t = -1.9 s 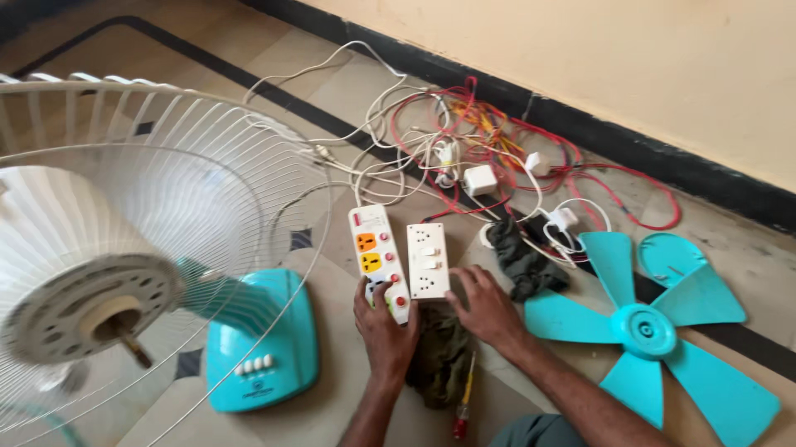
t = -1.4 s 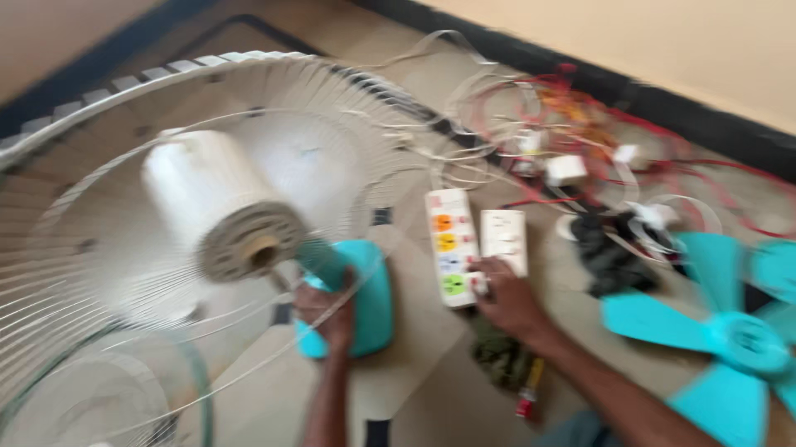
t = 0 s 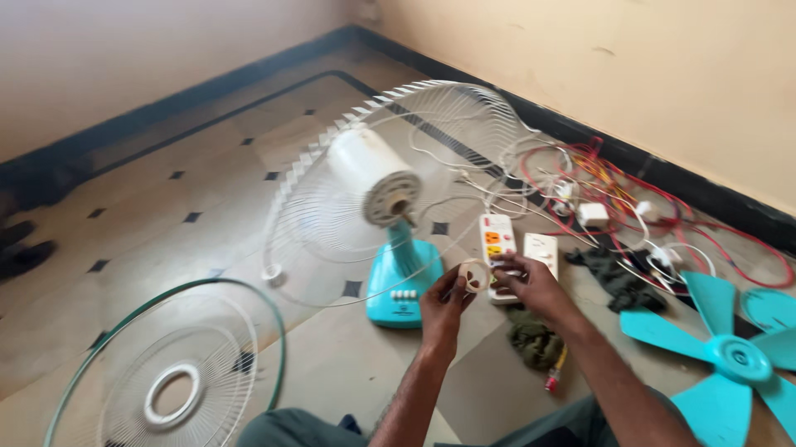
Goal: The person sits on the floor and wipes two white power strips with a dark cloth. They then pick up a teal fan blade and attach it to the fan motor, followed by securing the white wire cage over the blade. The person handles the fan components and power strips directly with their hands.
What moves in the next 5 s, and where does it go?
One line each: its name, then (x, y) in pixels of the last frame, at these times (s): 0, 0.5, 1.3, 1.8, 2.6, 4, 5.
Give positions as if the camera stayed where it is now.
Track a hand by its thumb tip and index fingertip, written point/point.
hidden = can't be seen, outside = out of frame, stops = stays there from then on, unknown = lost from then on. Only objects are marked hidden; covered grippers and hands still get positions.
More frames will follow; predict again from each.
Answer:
teal table fan with white rear cage: (393, 209) (393, 209) (396, 195) stops
white plastic locking ring nut: (474, 276) (414, 234) (390, 199) (396, 204) (391, 204) (384, 198) (378, 201)
left hand: (461, 277)/(463, 267) (402, 258)/(399, 235) (358, 174)/(355, 132) (379, 197)/(388, 155) (375, 192)/(381, 155) (375, 184)/(373, 137) (373, 176)/(370, 133)
right hand: (495, 273)/(489, 261) (410, 247)/(428, 214) (384, 210)/(412, 191) (401, 200)/(420, 210) (418, 191)/(398, 222) (385, 205)/(416, 192) (381, 221)/(395, 196)

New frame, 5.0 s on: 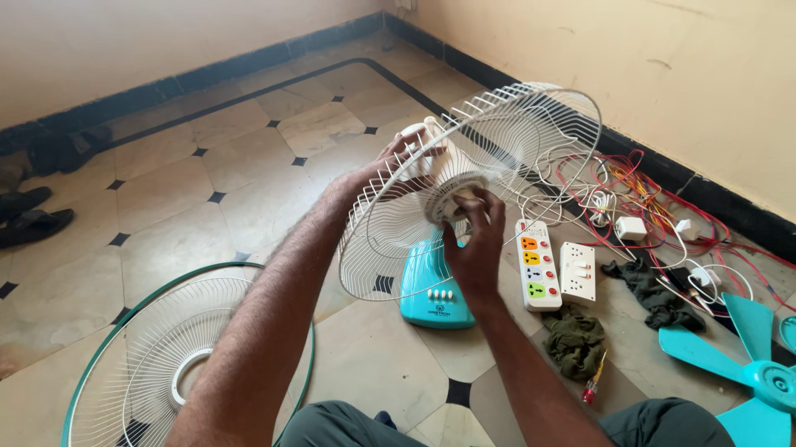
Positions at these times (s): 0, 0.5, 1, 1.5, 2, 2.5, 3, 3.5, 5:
left hand: (426, 174)/(425, 129) (429, 188)/(435, 149) (429, 191)/(438, 152) (428, 191)/(439, 152) (429, 192)/(439, 152) (430, 194)/(440, 153) (424, 178)/(431, 147) (433, 189)/(441, 149) (426, 180)/(425, 127)
right hand: (443, 222)/(461, 197) (447, 215)/(464, 198) (463, 199)/(471, 213) (461, 194)/(473, 203) (462, 192)/(461, 209) (454, 200)/(468, 216) (442, 210)/(475, 201) (465, 192)/(464, 216) (470, 184)/(457, 215)

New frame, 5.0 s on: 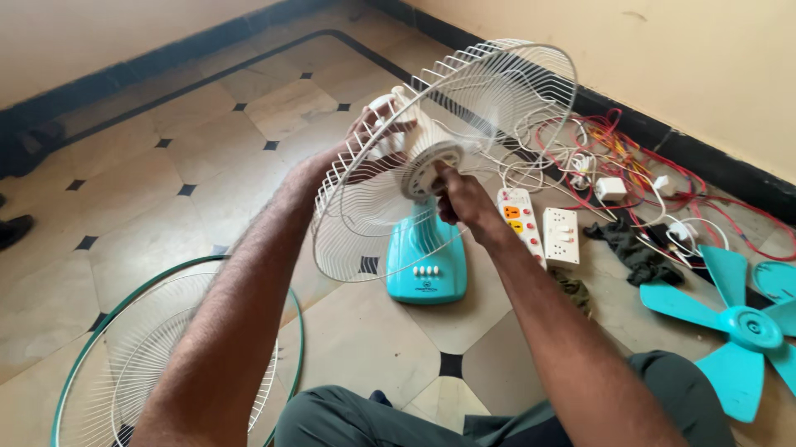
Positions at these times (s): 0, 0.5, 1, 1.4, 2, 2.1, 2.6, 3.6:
left hand: (400, 161)/(394, 104) (404, 173)/(412, 131) (386, 123)/(389, 103) (398, 153)/(407, 119) (399, 168)/(407, 124) (397, 165)/(404, 120) (399, 161)/(400, 117) (401, 173)/(408, 132)
right hand: (444, 163)/(434, 195) (422, 191)/(456, 184) (451, 161)/(434, 203) (420, 185)/(457, 169) (436, 167)/(436, 181) (430, 176)/(449, 174) (419, 194)/(449, 173) (418, 194)/(451, 177)

